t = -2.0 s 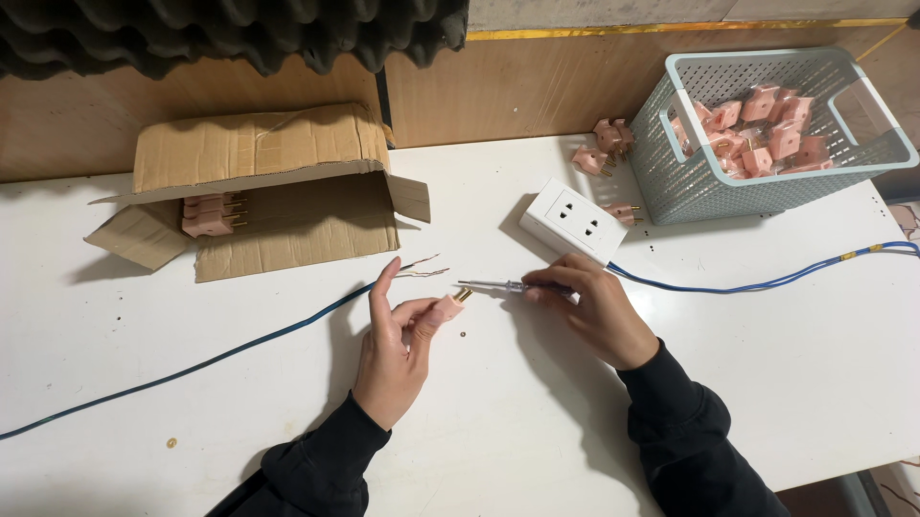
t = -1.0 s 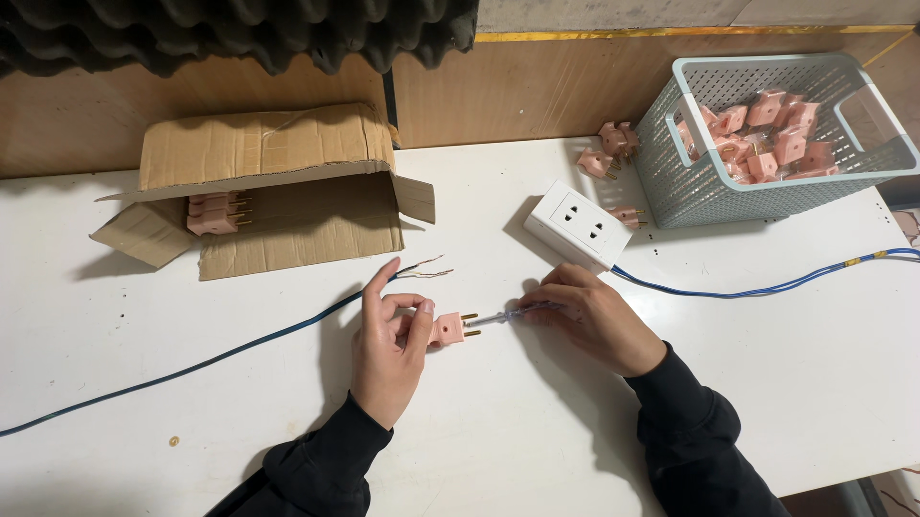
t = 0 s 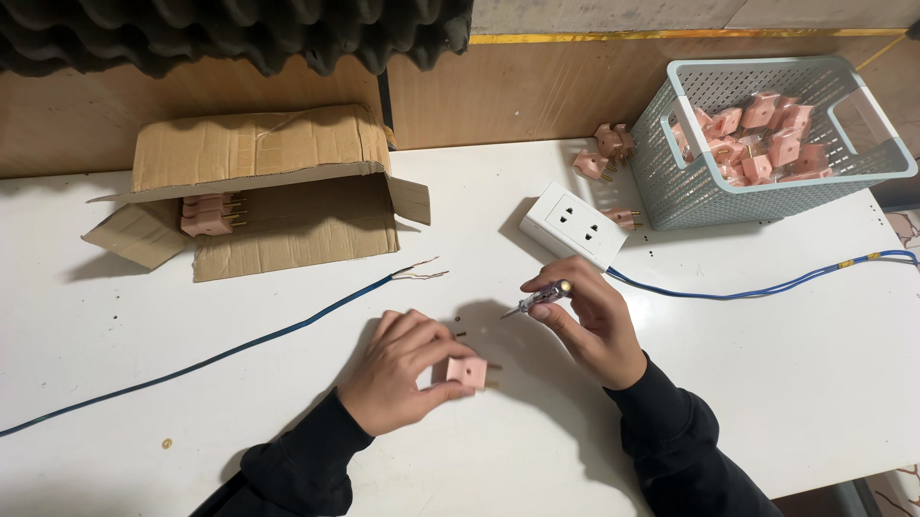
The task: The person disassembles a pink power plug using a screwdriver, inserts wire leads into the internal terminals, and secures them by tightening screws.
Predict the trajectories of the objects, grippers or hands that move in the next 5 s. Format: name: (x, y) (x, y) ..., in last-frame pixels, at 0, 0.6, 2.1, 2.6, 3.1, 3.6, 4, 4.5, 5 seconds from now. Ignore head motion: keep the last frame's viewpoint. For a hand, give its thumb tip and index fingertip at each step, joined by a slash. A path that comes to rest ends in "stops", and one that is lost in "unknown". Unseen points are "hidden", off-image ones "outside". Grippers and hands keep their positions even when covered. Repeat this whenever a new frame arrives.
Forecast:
clear-handled tester screwdriver: (538, 299) (505, 316) (546, 264) (518, 322) (511, 332) (509, 336) (508, 342) (496, 353) (498, 347)
pink plug body with brass pins: (466, 373) (468, 401) (464, 375) (463, 364) stops
pink plug cover: (466, 371) (467, 399) (429, 315) stops
brass plug pin with terminal: (494, 366) (494, 396) (490, 370) hidden hidden hidden hidden hidden hidden
left hand: (473, 391)/(465, 361) (474, 418)/(466, 387) (478, 392)/(471, 348) (473, 372)/(463, 353) (475, 369)/(460, 354) (475, 370)/(456, 357) (478, 370)/(458, 357) (479, 369)/(461, 356) (480, 370)/(468, 355)
right hand: (534, 304)/(526, 291) (520, 318)/(511, 301) (549, 272)/(557, 259) (520, 328)/(513, 293) (515, 339)/(505, 312) (513, 344)/(502, 320) (513, 350)/(501, 325) (506, 358)/(498, 336) (518, 350)/(500, 315)

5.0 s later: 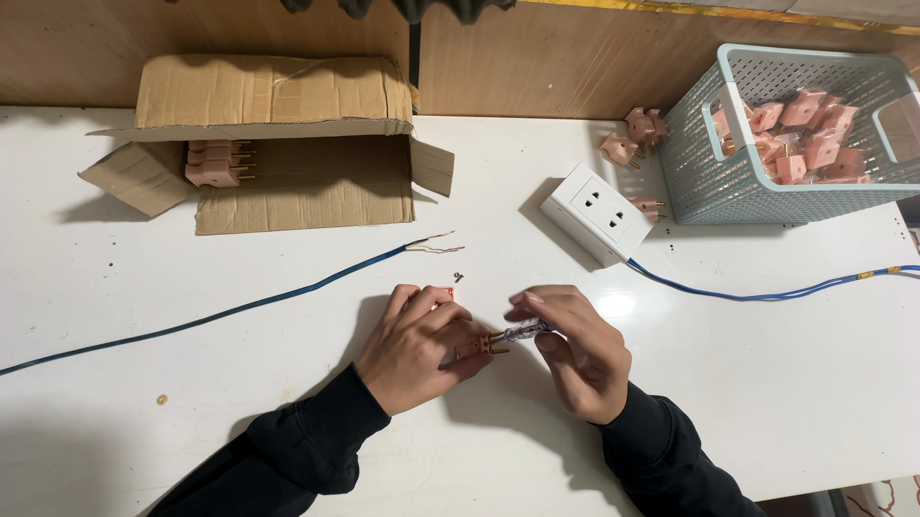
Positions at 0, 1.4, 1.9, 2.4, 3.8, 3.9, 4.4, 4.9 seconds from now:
clear-handled tester screwdriver: (520, 332) (521, 341) (560, 312) (582, 286) (535, 316) (533, 318) stops
left hand: (494, 353)/(482, 337) (491, 352)/(478, 337) (486, 345)/(477, 323) (409, 297)/(403, 286) (493, 351)/(476, 329) (496, 350)/(476, 330) (500, 352)/(478, 330) (503, 353)/(480, 328)
right hand: (540, 336)/(526, 299) (524, 350)/(523, 310) (587, 314)/(595, 268) (612, 281)/(620, 242) (526, 325)/(551, 302) (526, 326)/(551, 303) (537, 323)/(542, 281) (538, 322)/(538, 281)

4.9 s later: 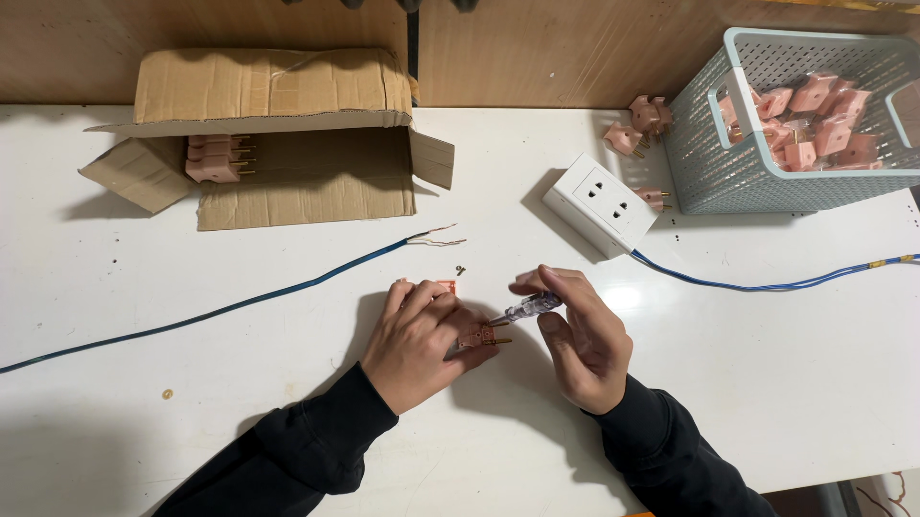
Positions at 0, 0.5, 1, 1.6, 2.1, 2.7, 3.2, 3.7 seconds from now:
clear-handled tester screwdriver: (528, 309) (537, 312) (528, 323) (523, 328) (524, 326) (522, 327) (544, 310) (542, 233)
left hand: (504, 347)/(481, 322) (502, 355)/(477, 321) (504, 355)/(482, 331) (498, 348)/(479, 334) (499, 348)/(479, 334) (498, 350)/(485, 323) (498, 351)/(480, 319) (443, 284)/(431, 271)
right hand: (539, 315)/(539, 274) (539, 318)/(547, 279) (529, 328)/(530, 297) (530, 334)/(527, 294) (534, 330)/(536, 285) (535, 338)/(530, 290) (562, 311)/(568, 286) (564, 250)/(570, 238)

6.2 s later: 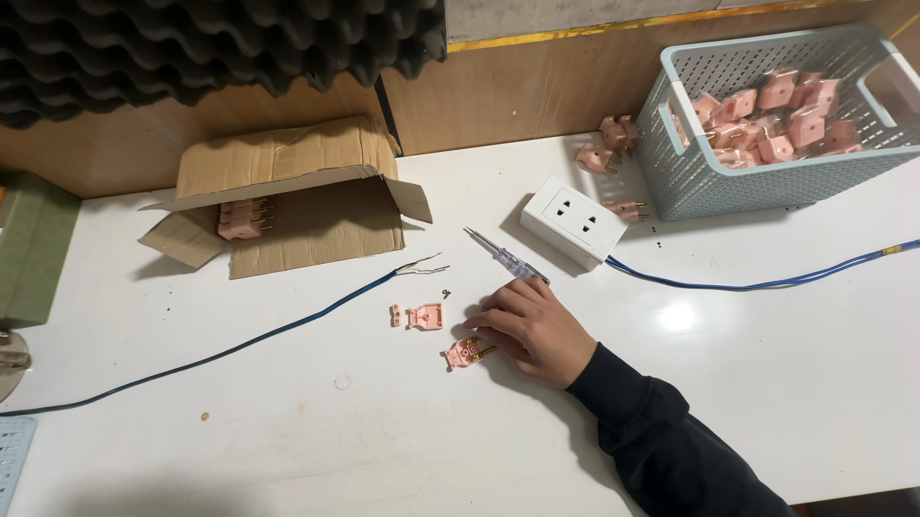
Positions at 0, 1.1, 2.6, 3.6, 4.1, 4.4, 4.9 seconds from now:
dark blue cable with stripped leads: (234, 349) (214, 374) (241, 354) (234, 354) (232, 356) (235, 355) (239, 356)
right hand: (476, 332)/(475, 327) (477, 305)/(471, 280) (453, 334)/(459, 332) (448, 335)/(452, 334) (458, 326)/(460, 333) (450, 338)/(452, 323) (461, 326)/(475, 342)

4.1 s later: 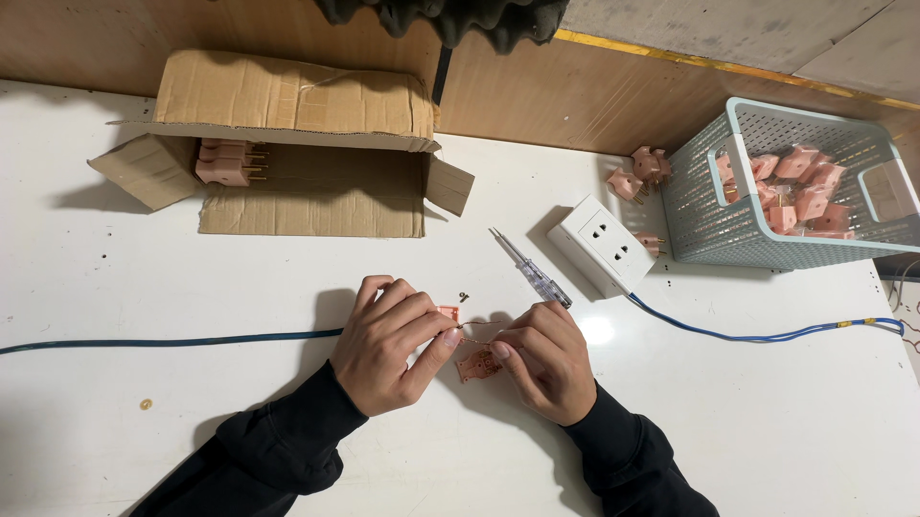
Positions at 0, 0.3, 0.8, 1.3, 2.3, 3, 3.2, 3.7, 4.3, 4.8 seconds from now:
pink plug body with brass pins: (477, 366) (477, 366) (477, 366) (477, 366) (481, 355) (485, 349) (484, 350) (487, 348) (486, 359) (486, 359)
brass plug pin with terminal: (494, 351) (494, 351) (494, 351) (494, 351) (501, 344) (499, 338) (494, 340) (492, 336) (489, 331) (479, 336)
left hand: (453, 329)/(449, 334) (453, 328)/(450, 335) (458, 331)/(450, 337) (458, 340)/(461, 333) (466, 359)/(462, 356) (463, 346)/(453, 359) (465, 347)/(456, 360) (464, 347)/(455, 359) (479, 358)/(455, 355) (474, 343)/(444, 353)
right hand: (501, 341)/(496, 346) (486, 350)/(488, 334) (499, 339)/(503, 356) (500, 346)/(495, 336) (504, 341)/(491, 332) (505, 335)/(488, 334) (514, 338)/(482, 334) (522, 344)/(483, 331) (511, 336)/(481, 325) (500, 338)/(480, 333)

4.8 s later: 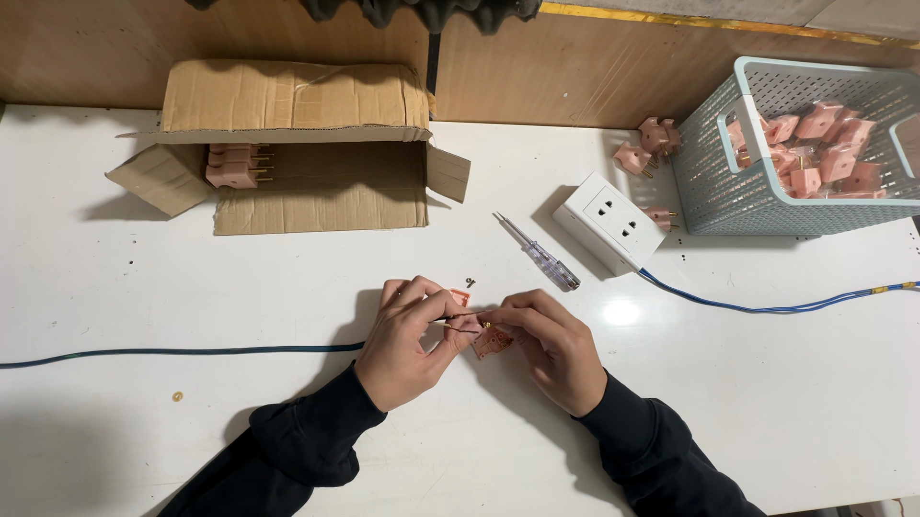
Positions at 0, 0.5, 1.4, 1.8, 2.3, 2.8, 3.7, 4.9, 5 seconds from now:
brass plug pin with terminal: (486, 322) (492, 323) (492, 328) (490, 331) (505, 313) (501, 317) (494, 328) (504, 333) (505, 333)
left hand: (478, 328)/(449, 339) (470, 326)/(458, 337) (483, 335)/(481, 327) (482, 334)/(480, 327) (470, 320)/(470, 327) (473, 326)/(466, 335) stops
right hand: (505, 322)/(485, 318) (497, 324)/(489, 316) (500, 330)/(492, 323) (499, 332)/(492, 324) (511, 317)/(506, 308) (507, 318)/(502, 309) (502, 325)/(496, 318) (498, 338)/(499, 327) (498, 339)/(499, 328)

